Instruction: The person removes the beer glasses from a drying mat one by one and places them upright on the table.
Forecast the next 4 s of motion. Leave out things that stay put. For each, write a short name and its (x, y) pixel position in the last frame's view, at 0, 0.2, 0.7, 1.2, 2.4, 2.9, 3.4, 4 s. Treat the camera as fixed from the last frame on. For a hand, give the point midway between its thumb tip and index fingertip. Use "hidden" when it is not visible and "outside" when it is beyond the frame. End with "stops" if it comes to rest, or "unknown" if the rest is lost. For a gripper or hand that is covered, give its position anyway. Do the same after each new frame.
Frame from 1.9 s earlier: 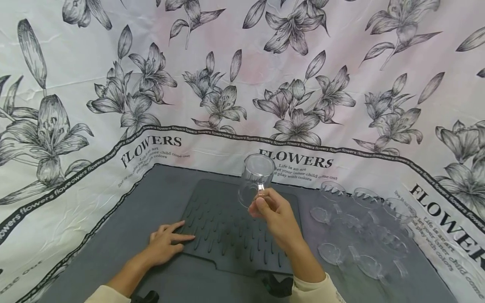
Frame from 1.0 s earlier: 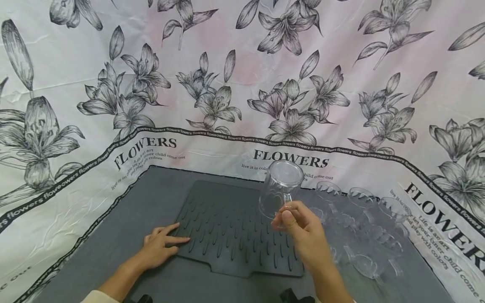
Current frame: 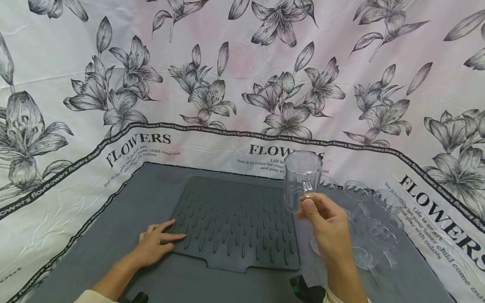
clear beer glass with handle: (302, 182) (300, 182) (292, 190) (296, 189) (291, 193) (286, 192) (277, 190) (276, 183)
left hand: (184, 239) (183, 239) (184, 239) (184, 238) (261, 184) (265, 189) (258, 189) (256, 193)
right hand: (305, 201) (307, 201) (305, 204) (296, 211) (292, 220) (287, 224) (300, 205) (296, 200)

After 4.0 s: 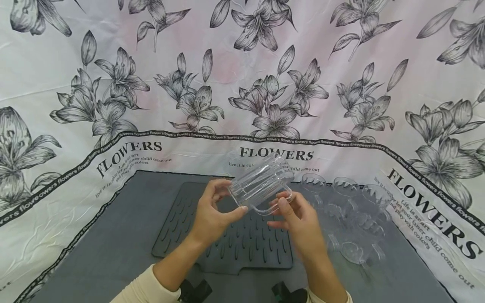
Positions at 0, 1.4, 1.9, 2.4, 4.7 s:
clear beer glass with handle: (261, 183) (256, 193) (274, 188) (299, 188) hidden
left hand: (242, 194) (249, 206) (230, 203) (205, 206) (171, 246)
right hand: (281, 198) (276, 213) (293, 207) (321, 208) unknown

